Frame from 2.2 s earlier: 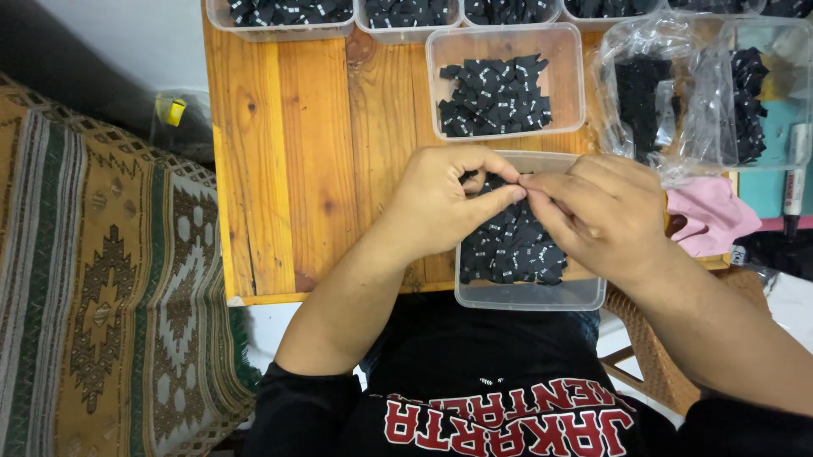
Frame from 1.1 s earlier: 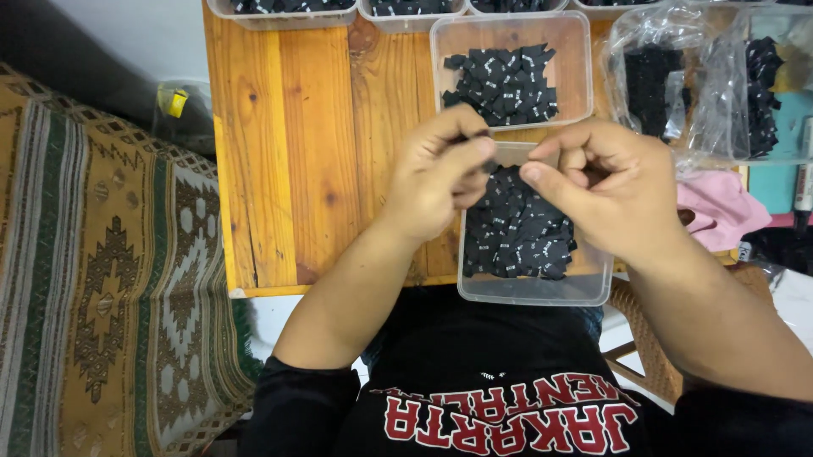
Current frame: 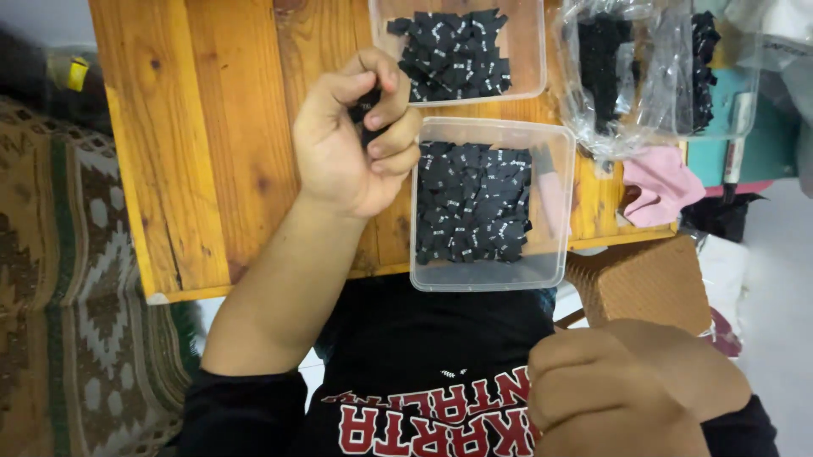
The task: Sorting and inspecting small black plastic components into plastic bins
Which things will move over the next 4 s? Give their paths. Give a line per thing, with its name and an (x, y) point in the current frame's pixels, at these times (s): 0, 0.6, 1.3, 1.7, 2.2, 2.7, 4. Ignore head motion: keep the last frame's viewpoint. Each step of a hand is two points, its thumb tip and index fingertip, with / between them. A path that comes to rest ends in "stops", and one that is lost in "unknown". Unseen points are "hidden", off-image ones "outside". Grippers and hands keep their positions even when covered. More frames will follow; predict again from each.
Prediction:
bunch of small black pieces: (366, 114) (365, 108) (367, 107) (421, 180) (426, 168) (400, 151) (414, 155)
left hand: (368, 80)/(380, 89) (359, 73)/(377, 82) (363, 75)/(380, 85) (458, 144)/(482, 163) (466, 163)/(455, 165) (416, 143)/(395, 127) (436, 130)/(448, 133)
right hand: (570, 452)/(548, 446) (520, 173)/(511, 161) (504, 180)/(504, 179) (517, 164)/(513, 149) (531, 160)/(535, 127) (513, 189)/(508, 174) (505, 204)/(498, 194)

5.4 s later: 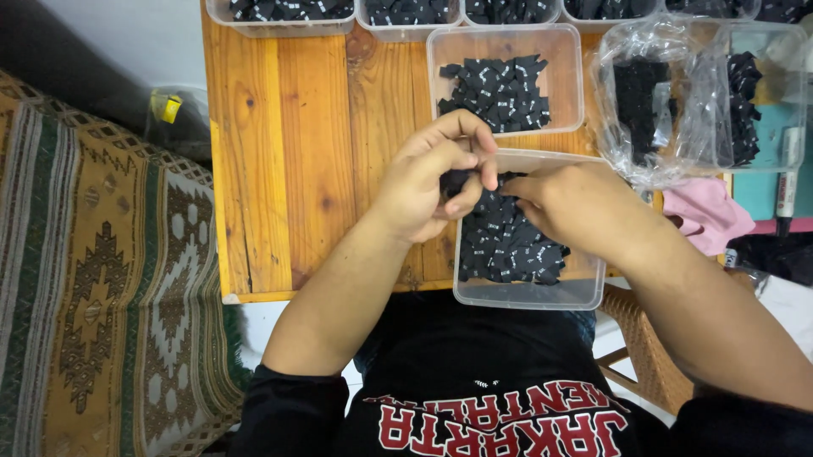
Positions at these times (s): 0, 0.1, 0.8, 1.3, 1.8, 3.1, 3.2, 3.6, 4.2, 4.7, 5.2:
bunch of small black pieces: (455, 183) (454, 181) (457, 178) (467, 186) (456, 176) (501, 43) (504, 30) hidden hidden hidden hidden
small black piece: hidden hidden (524, 198) (506, 180) hidden hidden hidden hidden hidden hidden hidden
left hand: (474, 156)/(488, 143) (474, 155)/(489, 146) (475, 151)/(490, 158) (482, 151)/(509, 175) (475, 146)/(491, 161) outside/(503, 41) outside/(503, 34) outside/(495, 46) (554, 25)/(519, 55) (560, 38)/(518, 74) (565, 100)/(570, 97)
right hand: (523, 203)/(513, 198) (524, 201)/(512, 195) (532, 203)/(525, 207) (516, 183)/(512, 180) (572, 158)/(566, 132) (647, 256)/(620, 234) (645, 256)/(619, 234) (636, 252)/(612, 233) (643, 250)/(617, 236) (635, 248)/(613, 237) (633, 241)/(613, 232)

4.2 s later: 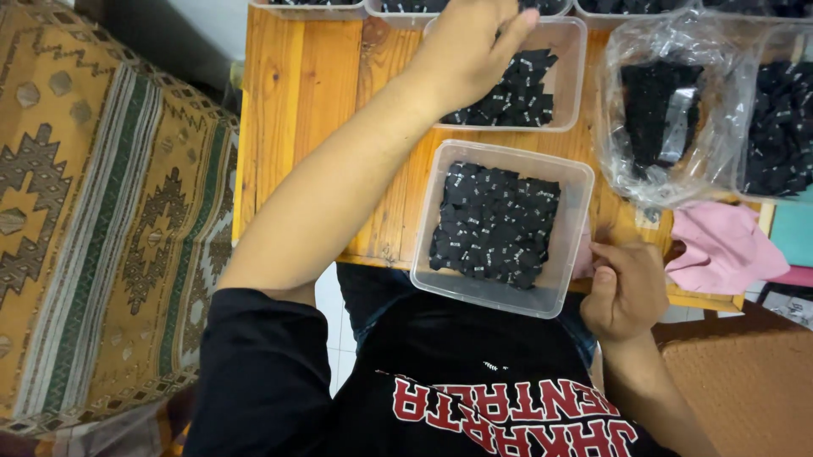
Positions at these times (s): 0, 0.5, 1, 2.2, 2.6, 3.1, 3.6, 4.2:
left hand: (534, 15)/(500, 45) (536, 30)/(503, 65) (477, 90)/(501, 90) (349, 208)/(362, 206) (493, 197)/(497, 204) (511, 186)/(503, 201) (512, 196)/(511, 195) (491, 193)/(500, 178)
right hand: (609, 267)/(593, 249) (602, 263)/(590, 249) (599, 255)/(589, 244) (619, 263)/(605, 265) (607, 254)/(609, 248) (591, 255)/(594, 248) (598, 247)/(598, 241) (553, 207)/(550, 212)

